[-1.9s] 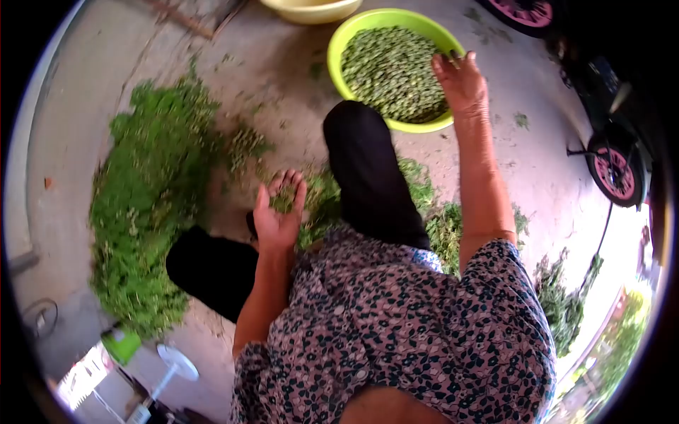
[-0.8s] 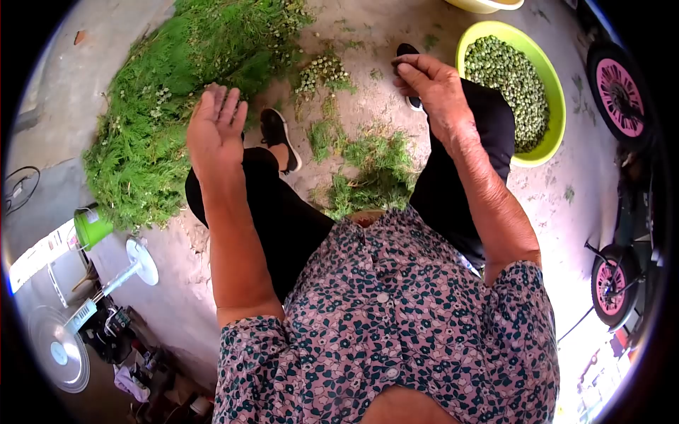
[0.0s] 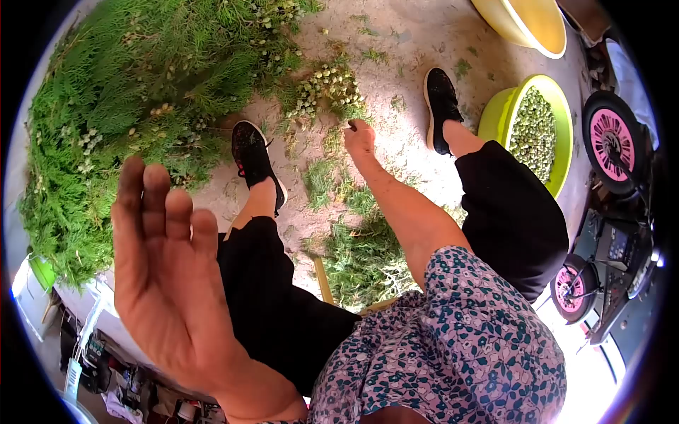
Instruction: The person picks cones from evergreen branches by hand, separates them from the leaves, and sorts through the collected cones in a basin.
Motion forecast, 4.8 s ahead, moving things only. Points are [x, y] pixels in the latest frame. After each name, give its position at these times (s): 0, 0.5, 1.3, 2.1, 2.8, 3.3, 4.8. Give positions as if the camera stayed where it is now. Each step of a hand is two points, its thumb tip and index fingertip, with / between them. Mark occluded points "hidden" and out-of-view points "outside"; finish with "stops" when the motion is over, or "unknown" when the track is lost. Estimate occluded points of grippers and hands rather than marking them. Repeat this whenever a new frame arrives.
left hand: [116, 230]/[137, 164] [145, 223]/[168, 154] [148, 199]/[173, 138] [153, 176]/[184, 116] [118, 200]/[139, 146] [128, 187]/[152, 137] [380, 198]/[374, 179]
right hand: [345, 132]/[346, 121] [365, 133]/[365, 127] [359, 142]/[362, 136] [351, 165]/[351, 160] [308, 127]/[304, 123] [320, 109]/[321, 101] [455, 87]/[467, 72]

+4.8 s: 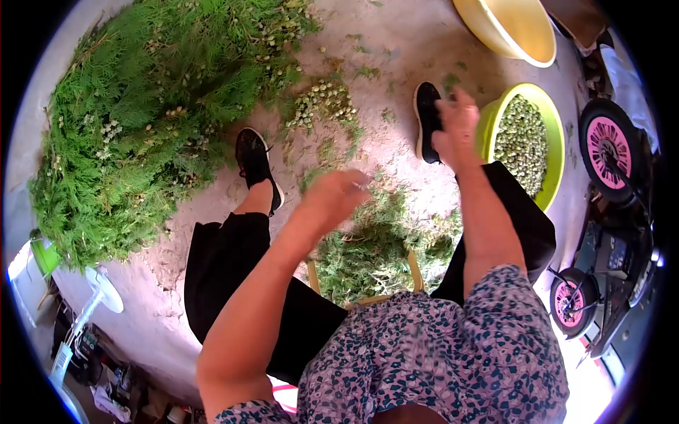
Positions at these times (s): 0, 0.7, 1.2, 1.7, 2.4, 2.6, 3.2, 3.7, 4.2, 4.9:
handful of green cones and sprigs: [323, 103] [323, 103] [320, 92] [320, 99] [318, 102] [307, 106] [362, 250] [376, 341] [352, 323] [353, 315]
left hand: [359, 202]/[355, 186] [310, 133]/[286, 119] [316, 123]/[299, 97] [314, 127]/[300, 97] [323, 105]/[318, 97] [294, 96]/[306, 94] [295, 193]/[341, 163] [335, 324]/[373, 300] [329, 301]/[356, 289] [330, 292]/[354, 276]
right hand: [441, 106]/[452, 91] [338, 119]/[342, 98] [326, 58]/[317, 43] [337, 103]/[329, 85] [326, 111]/[321, 92] [320, 122]/[306, 100] [461, 147]/[409, 118] [449, 337]/[443, 335] [391, 386]/[373, 379] [362, 345]/[350, 336]

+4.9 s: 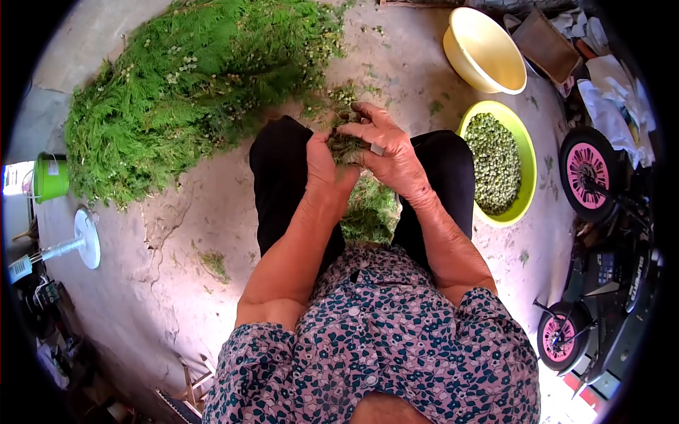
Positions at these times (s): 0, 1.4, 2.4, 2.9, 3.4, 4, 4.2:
handful of green cones and sprigs: [345, 143] [361, 159] [355, 153] [359, 154] [366, 155] stops
left hand: [333, 119]/[350, 110] [366, 131]/[374, 135] [354, 121]/[364, 123] [358, 123]/[368, 129] [362, 119]/[380, 135] [375, 127]/[385, 139] [378, 131]/[378, 135]
right hand: [349, 158]/[344, 125] [378, 110]/[381, 122] [367, 144]/[365, 130] [390, 130]/[388, 120] [388, 139]/[384, 129] [401, 127]/[396, 127] [392, 132]/[389, 130]

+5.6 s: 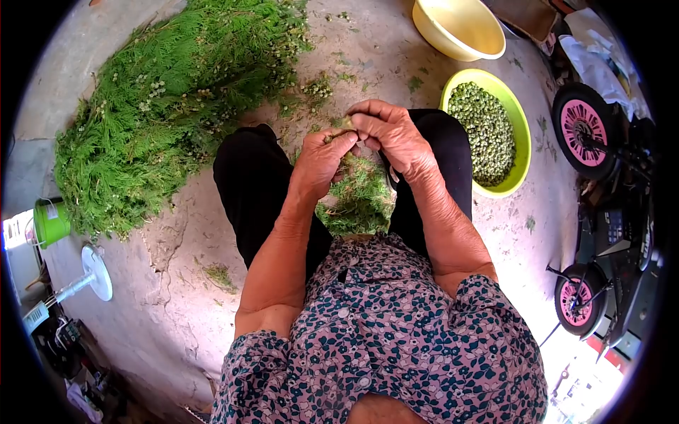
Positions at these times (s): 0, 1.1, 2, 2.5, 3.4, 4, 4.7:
handful of green cones and sprigs: [339, 159] [328, 146] [336, 144] [333, 149] [337, 152] [326, 151] [323, 146]
left hand: [354, 138]/[358, 139] [318, 114]/[335, 123] [327, 114]/[345, 123] [325, 113]/[347, 118] [338, 120]/[341, 125] [327, 123]/[335, 120] [314, 115]/[333, 118]
right hand: [358, 120]/[349, 115] [349, 130]/[343, 126] [353, 123]/[346, 119] [373, 106]/[363, 106] [349, 131]/[347, 118] [376, 107]/[369, 104] [353, 132]/[344, 117]

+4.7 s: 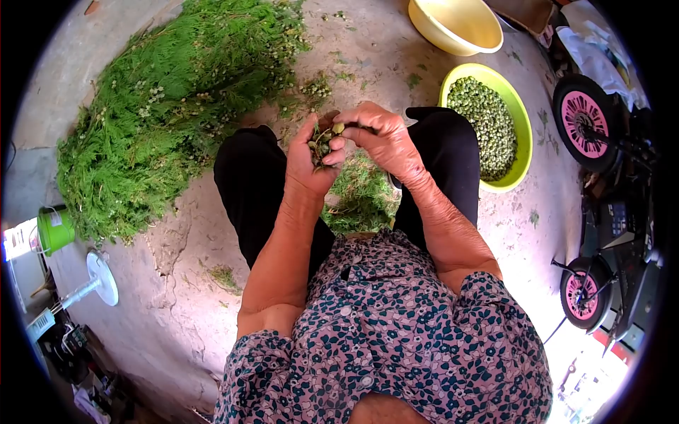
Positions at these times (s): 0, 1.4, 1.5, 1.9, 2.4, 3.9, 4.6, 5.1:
handful of green cones and sprigs: [321, 145] [348, 150] [348, 148] [284, 98] [262, 49] outside [314, 13] [314, 12]
left hand: [311, 115]/[330, 117] [332, 118]/[356, 110] [330, 117]/[355, 111] [272, 81]/[290, 70] [270, 22]/[280, 14] outside outside outside
right hand: [350, 129]/[340, 115] [365, 123]/[361, 118] [380, 110]/[375, 111] [400, 125]/[405, 119] [369, 207]/[369, 205] outside outside outside

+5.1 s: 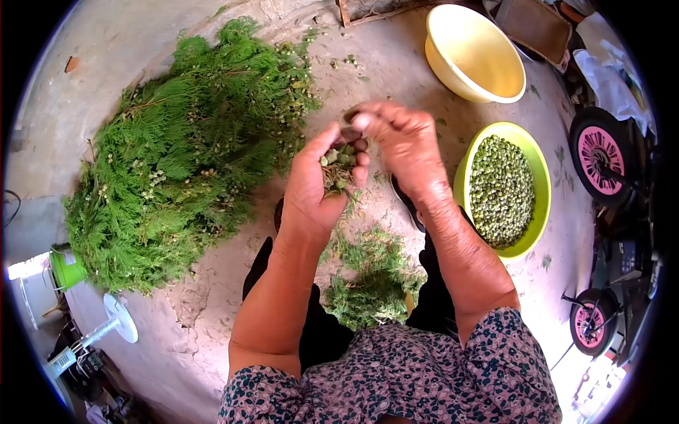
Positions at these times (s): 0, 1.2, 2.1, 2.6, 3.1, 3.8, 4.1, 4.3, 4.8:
handful of green cones and sprigs: [338, 166] [329, 146] [337, 144] [335, 143] [340, 154] [334, 148] [339, 146] [338, 146] [342, 158]
left hand: [333, 125]/[352, 129] [300, 117]/[336, 98] [311, 114]/[347, 99] [311, 114]/[348, 98] [337, 119]/[347, 113] [325, 116]/[338, 110] [316, 118]/[338, 105] [316, 115]/[343, 103] [323, 116]/[347, 112]
right hand: [362, 121]/[353, 113] [365, 119]/[358, 111] [370, 120]/[359, 107] [373, 115]/[366, 103] [371, 123]/[369, 104] [381, 94]/[376, 94] [359, 129]/[349, 112] [366, 119]/[358, 104] [343, 135]/[337, 125]

